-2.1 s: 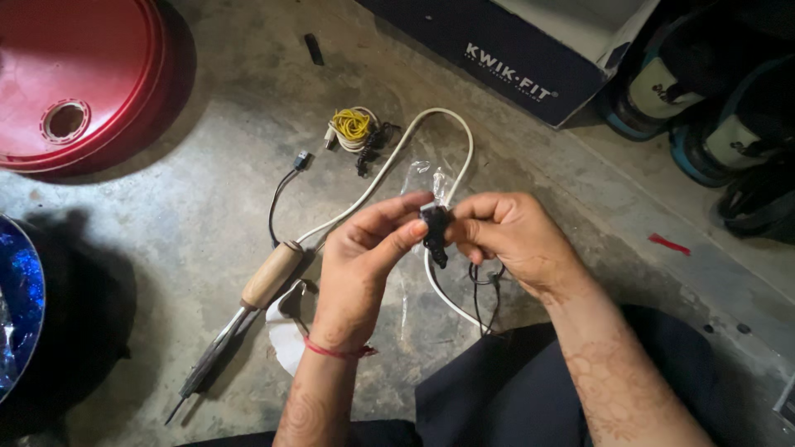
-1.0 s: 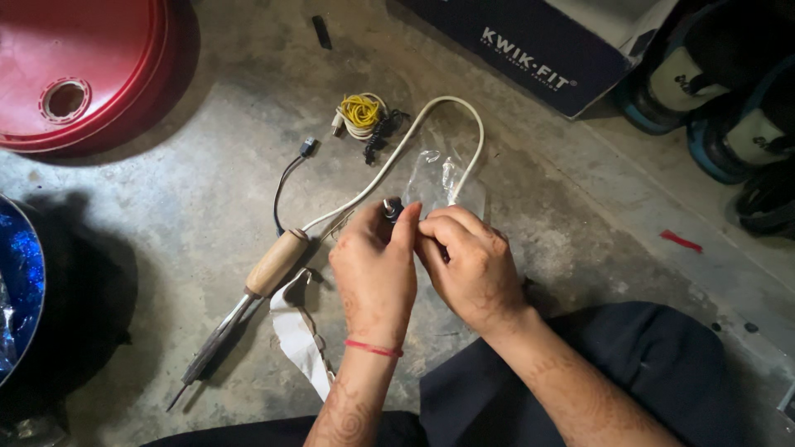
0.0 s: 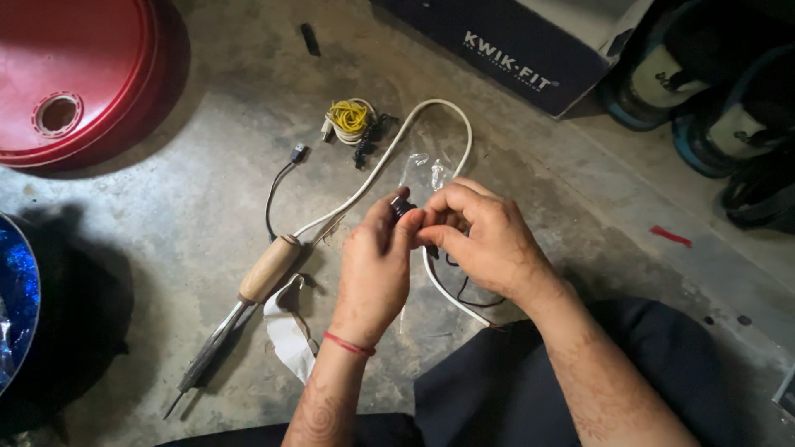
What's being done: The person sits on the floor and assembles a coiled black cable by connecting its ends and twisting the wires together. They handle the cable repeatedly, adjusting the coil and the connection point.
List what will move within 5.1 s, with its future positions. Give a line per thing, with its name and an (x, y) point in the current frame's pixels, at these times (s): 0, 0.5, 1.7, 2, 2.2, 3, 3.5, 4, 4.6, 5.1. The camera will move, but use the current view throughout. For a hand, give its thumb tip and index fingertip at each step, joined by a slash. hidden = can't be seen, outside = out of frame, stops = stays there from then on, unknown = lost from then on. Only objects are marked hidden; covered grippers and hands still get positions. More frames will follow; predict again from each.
coiled black cable: (405, 211) (409, 202) (419, 188) (439, 188) (437, 192) (427, 196) (427, 198) (424, 204) (443, 209) (410, 193)
left hand: (414, 214)/(406, 191) (416, 211)/(409, 171) (432, 218)/(400, 167) (448, 222)/(435, 199) (449, 223)/(426, 202) (444, 214)/(409, 188) (439, 219)/(413, 189) (436, 221)/(438, 218) (446, 228)/(424, 249) (412, 208)/(414, 225)
right hand: (422, 233)/(431, 221) (422, 231)/(415, 193) (432, 198)/(421, 176) (451, 186)/(436, 180) (452, 189)/(438, 179) (452, 193)/(446, 167) (453, 194)/(445, 174) (455, 184)/(434, 193) (456, 188)/(456, 212) (428, 227)/(426, 175)

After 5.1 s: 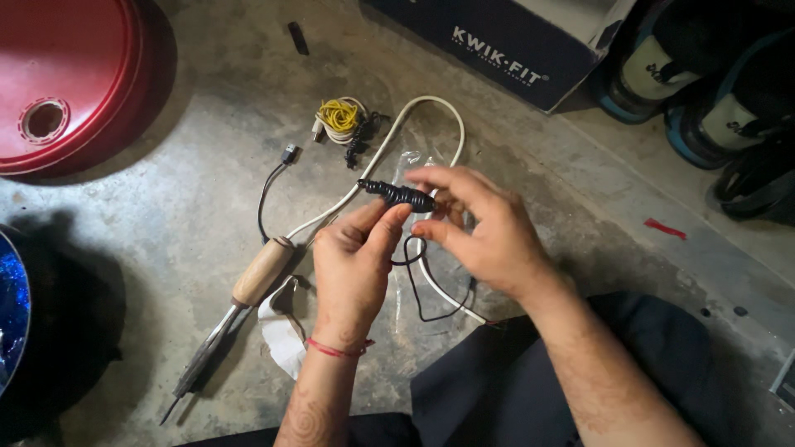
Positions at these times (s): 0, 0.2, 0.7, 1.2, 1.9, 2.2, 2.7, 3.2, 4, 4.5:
left hand: (403, 210)/(405, 227) (407, 210)/(412, 216) (415, 210)/(418, 218) (414, 217)/(408, 216) (422, 225)/(411, 222) (421, 217)/(414, 220) (417, 226)/(405, 226) (410, 236)/(405, 230) (419, 228)/(409, 224) (412, 223)/(396, 214)
right hand: (419, 229)/(415, 177) (417, 211)/(418, 177) (433, 211)/(432, 185) (435, 213)/(425, 197) (442, 210)/(419, 188) (437, 214)/(418, 188) (442, 212)/(417, 182) (432, 217)/(413, 189) (433, 206)/(414, 196) (431, 204)/(408, 196)

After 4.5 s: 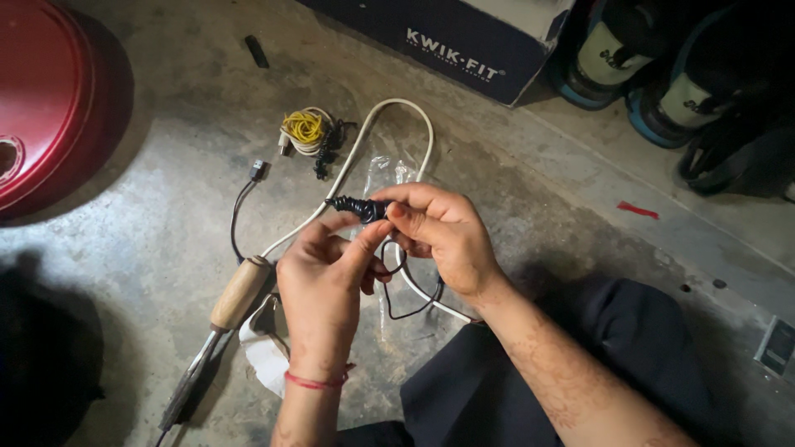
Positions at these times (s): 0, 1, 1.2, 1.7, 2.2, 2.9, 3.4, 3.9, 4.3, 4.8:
coiled black cable: (364, 209) (368, 218) (353, 213) (353, 209) (366, 210) (378, 226) (362, 214) (362, 217) (364, 214) (367, 220)
left hand: (381, 226)/(366, 220) (377, 230)/(374, 210) (361, 223)/(359, 208) (360, 212)/(361, 227) (379, 228)/(379, 204) (387, 242)/(385, 216) (348, 214)/(357, 198) (361, 221)/(367, 207) (372, 230)/(373, 210) (374, 234)/(373, 213)
right hand: (398, 206)/(376, 200) (400, 199)/(370, 208) (376, 217)/(365, 196) (372, 230)/(379, 200) (393, 225)/(390, 234) (408, 206)/(365, 220) (369, 231)/(377, 196) (374, 234)/(385, 207) (389, 225)/(385, 228) (407, 201)/(403, 248)

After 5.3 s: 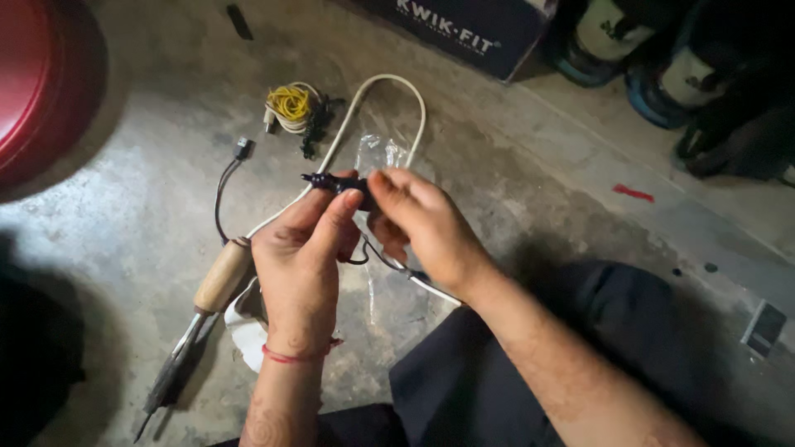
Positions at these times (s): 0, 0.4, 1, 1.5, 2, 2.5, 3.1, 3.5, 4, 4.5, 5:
coiled black cable: (342, 187) (346, 189) (351, 193) (348, 191) (356, 201) (341, 197) (342, 196) (352, 183) (349, 189) (359, 206) (342, 198)
left hand: (350, 202)/(352, 181) (338, 195)/(352, 188) (355, 201)/(366, 220) (357, 203)/(365, 215) (356, 203)/(362, 221) (335, 193)/(344, 217) (339, 197)/(349, 220) (355, 200)/(362, 199) (338, 196)/(324, 199) (346, 214)/(340, 198) (353, 221)/(351, 209)
right hand: (378, 176)/(358, 196) (364, 208)/(364, 169) (365, 214)/(376, 184) (372, 210)/(379, 205) (399, 190)/(390, 242) (349, 222)/(361, 171) (356, 220)/(367, 182) (373, 198)/(374, 166) (378, 196)/(363, 173) (370, 217)/(361, 190) (372, 210)/(366, 184)

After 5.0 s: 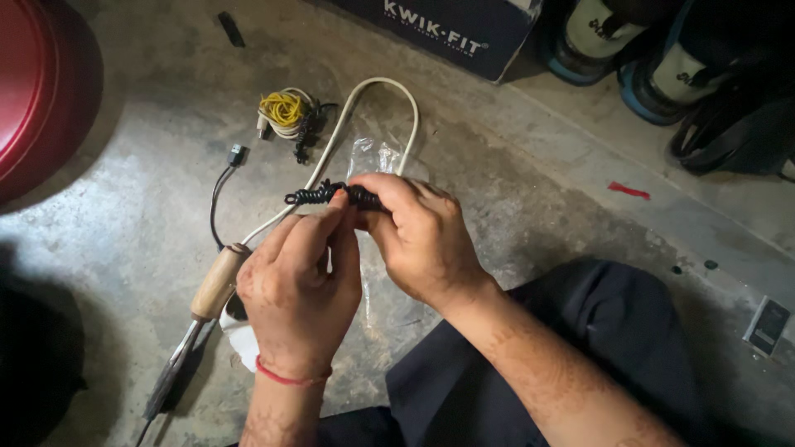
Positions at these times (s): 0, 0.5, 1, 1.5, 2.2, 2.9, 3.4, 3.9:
coiled black cable: (334, 195) (351, 177) (344, 187) (341, 196) (333, 189) (356, 183) (360, 196) (346, 192)
left hand: (345, 219)/(343, 206) (355, 200)/(351, 206) (363, 210)/(355, 174) (361, 206)/(350, 229) (343, 194)/(348, 222) (373, 199)/(378, 206) (378, 208)/(369, 222) (360, 199)/(358, 185)
right hand: (365, 207)/(358, 180) (370, 193)/(371, 169) (380, 192)/(367, 203) (384, 172)/(371, 226) (352, 208)/(360, 181) (393, 197)/(384, 213) (398, 183)/(395, 234) (388, 176)/(378, 220)

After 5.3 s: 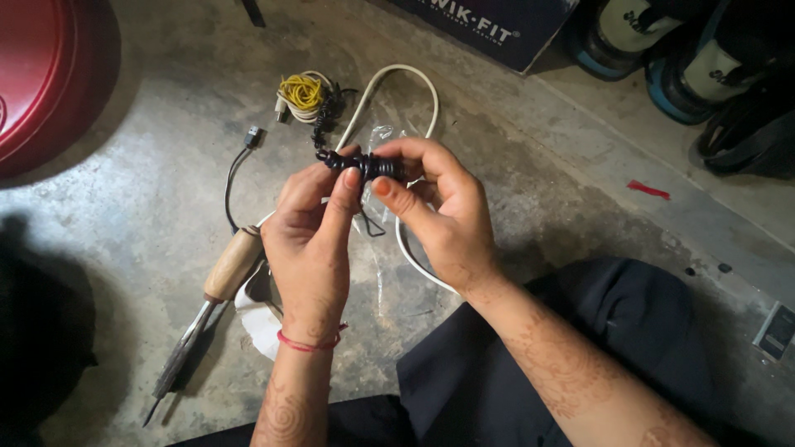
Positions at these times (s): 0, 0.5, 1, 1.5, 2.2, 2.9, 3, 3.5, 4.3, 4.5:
coiled black cable: (364, 166) (365, 171) (368, 173) (366, 195) (361, 199) (327, 204) (327, 208) (346, 232) (392, 220) (402, 214)
left hand: (354, 179)/(349, 156) (352, 188)/(341, 161) (364, 192)/(345, 168) (363, 219)/(348, 161) (385, 221)/(375, 181) (342, 176)/(355, 204) (346, 178)/(354, 200) (347, 180)/(355, 212) (376, 203)/(387, 208) (394, 230)/(392, 200)
right hand: (380, 185)/(381, 154) (367, 204)/(382, 147) (388, 196)/(388, 141) (385, 184)/(378, 172) (384, 202)/(372, 199) (368, 221)/(364, 217) (359, 239)/(359, 232) (358, 267)/(358, 265) (416, 179)/(416, 175) (427, 177)/(431, 171)

